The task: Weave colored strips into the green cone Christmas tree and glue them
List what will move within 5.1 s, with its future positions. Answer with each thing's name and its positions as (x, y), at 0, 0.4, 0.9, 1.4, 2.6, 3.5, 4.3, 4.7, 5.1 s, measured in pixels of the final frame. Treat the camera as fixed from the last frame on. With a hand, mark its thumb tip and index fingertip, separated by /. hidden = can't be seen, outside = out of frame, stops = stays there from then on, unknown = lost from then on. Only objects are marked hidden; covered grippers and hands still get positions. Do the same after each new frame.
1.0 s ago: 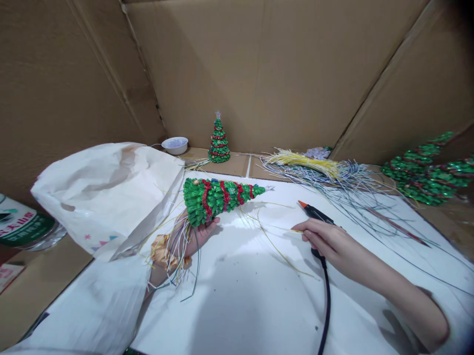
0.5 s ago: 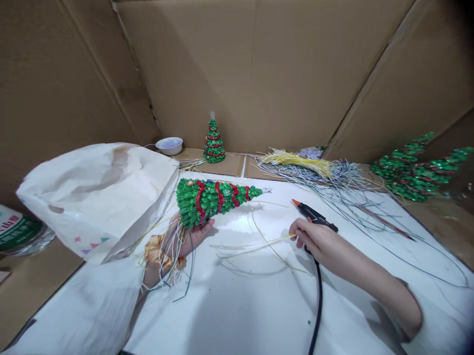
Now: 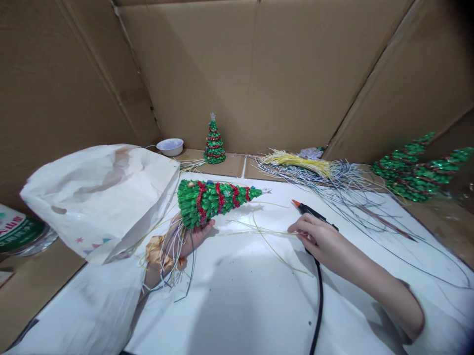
yellow and white wire pair: (258, 229) (260, 231) (257, 234) (264, 234) (282, 227) (311, 202) (290, 219) (275, 248) (271, 246)
thin pale yellow wire: (256, 233) (259, 244) (255, 235) (253, 244) (220, 254) stops
left hand: (192, 214)/(203, 199) (192, 211)/(205, 200) (192, 209)/(206, 200) (188, 211)/(196, 198) (193, 208)/(203, 197) (199, 209)/(218, 205) (200, 209)/(215, 207) (204, 209)/(220, 208) (206, 210)/(224, 211)
right hand: (302, 233)/(290, 235) (297, 233)/(297, 237) (296, 230)/(290, 235) (299, 225)/(295, 220) (315, 213)/(314, 211) (330, 173)/(326, 170) (280, 188)/(286, 189) (243, 208)/(244, 207) (229, 207)/(225, 206)

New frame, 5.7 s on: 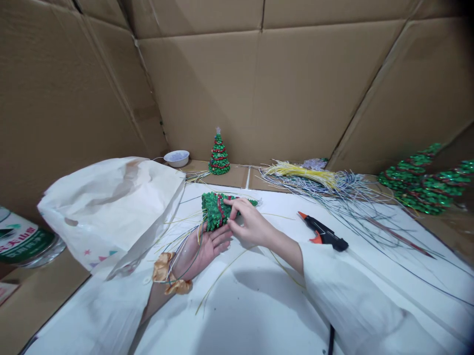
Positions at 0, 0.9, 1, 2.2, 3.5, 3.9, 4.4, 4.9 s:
right hand: (232, 222)/(231, 222) (230, 223)/(229, 223) (232, 224)/(227, 224) (231, 223)/(232, 224) (231, 225)/(233, 226) (231, 228)/(232, 229) (228, 231)/(229, 233) (226, 233)/(228, 236)

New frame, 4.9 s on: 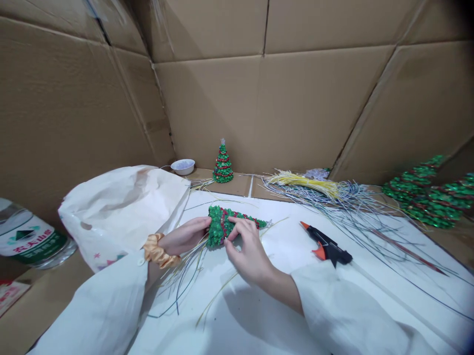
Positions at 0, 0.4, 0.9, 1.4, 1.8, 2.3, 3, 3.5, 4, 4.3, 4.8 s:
yellow and white wire pair: hidden hidden hidden hidden hidden hidden (249, 269) (253, 258) (255, 256) (254, 261) (251, 271)
left hand: (214, 219)/(227, 218) (214, 220)/(226, 224) (216, 229)/(224, 231) (224, 240)/(230, 231) (224, 241)/(230, 226) (225, 242)/(230, 226) (223, 243)/(231, 233) (223, 239)/(228, 234) (223, 238)/(226, 232) (213, 230)/(212, 236) (208, 248)/(211, 243)
right hand: (229, 241)/(231, 243) (229, 241)/(229, 244) (230, 244)/(223, 228) (230, 241)/(235, 243) (232, 238)/(236, 241) (232, 239)/(236, 241) (231, 240)/(237, 242) (235, 227)/(243, 228) (239, 219)/(243, 222) (238, 223)/(240, 222) (230, 244)/(227, 245)

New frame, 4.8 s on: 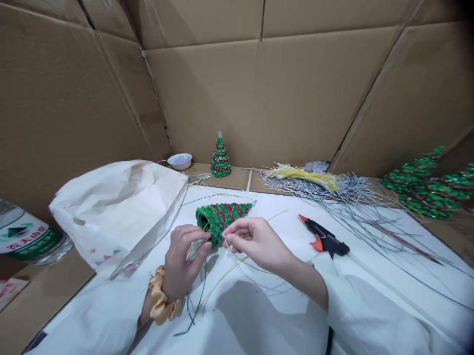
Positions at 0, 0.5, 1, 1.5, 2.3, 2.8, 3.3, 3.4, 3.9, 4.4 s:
yellow and white wire pair: (248, 264) (223, 245) (222, 246) (236, 283) (236, 269) (225, 257) (214, 271) (214, 273) (218, 244) (233, 241)
left hand: (205, 243)/(207, 237) (218, 249)/(218, 247) (219, 246)/(218, 249) (219, 249)/(220, 247) (218, 251)/(217, 256) (217, 250)/(216, 256) (216, 248)/(218, 254) (216, 251)/(218, 259) (196, 240)/(200, 248) (195, 247)/(199, 252)
right hand: (226, 238)/(223, 239) (220, 244)/(220, 244) (222, 248)/(220, 245) (219, 244)/(227, 245) (222, 249)/(223, 250) (229, 242)/(224, 239) (223, 256)/(222, 256) (223, 259)/(223, 257) (253, 206)/(253, 213) (391, 175)/(391, 170)

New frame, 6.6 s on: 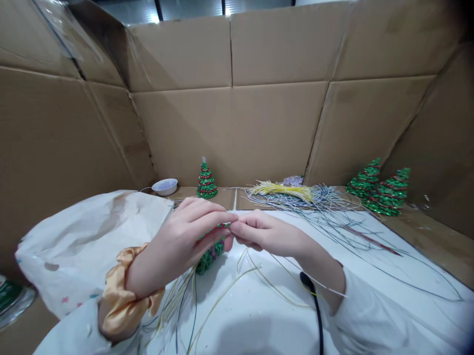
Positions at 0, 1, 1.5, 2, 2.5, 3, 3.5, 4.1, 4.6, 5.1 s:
green cone Christmas tree with red garland: (210, 252) (210, 252) (211, 242) (214, 239) (215, 239) (219, 241) (211, 238) (210, 242) (202, 239) (199, 238)
yellow and white wire pair: (285, 258) (237, 209) (292, 168) (278, 162) (252, 193) (234, 214) (230, 207) (231, 207) (229, 197) (224, 203)
left hand: (223, 231)/(235, 221) (213, 214)/(213, 194) (198, 249)/(190, 261) (203, 244)/(215, 241) (212, 249)/(217, 245) (216, 266)/(221, 251) (202, 251)/(211, 244) (205, 262)/(210, 254) (197, 273)/(202, 253) (196, 267)/(198, 249)
right hand: (229, 224)/(230, 252) (245, 209)/(241, 224) (289, 168)/(280, 167) (273, 179)/(267, 168) unknown

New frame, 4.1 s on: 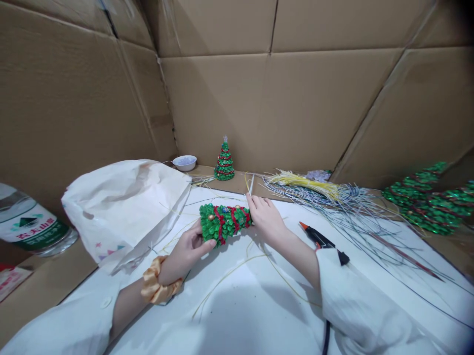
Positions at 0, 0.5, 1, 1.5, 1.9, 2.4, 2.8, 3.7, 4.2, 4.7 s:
green cone Christmas tree with red garland: (224, 221) (217, 217) (214, 215) (219, 228) (223, 233) (220, 239) stops
yellow and white wire pair: (249, 191) (249, 180) (245, 185) (237, 228) (233, 226) (226, 236) (224, 226) (229, 229) (233, 233) (234, 234)
left hand: (218, 239)/(223, 232) (209, 247)/(216, 230) (209, 241)/(213, 226) (206, 231)/(217, 226) (208, 229)/(218, 227) (211, 231)/(224, 230) (212, 234)/(226, 231) (215, 240)/(228, 231) (217, 242)/(229, 230) (217, 244)/(229, 231)
right hand: (251, 222)/(246, 196) (268, 198)/(256, 196) (262, 190)/(262, 200) (249, 219)/(251, 230) (257, 213)/(241, 219) (236, 229)/(228, 235) (232, 224)/(228, 225) (231, 229)/(232, 233) (234, 234)/(234, 239) (230, 235)/(233, 240)

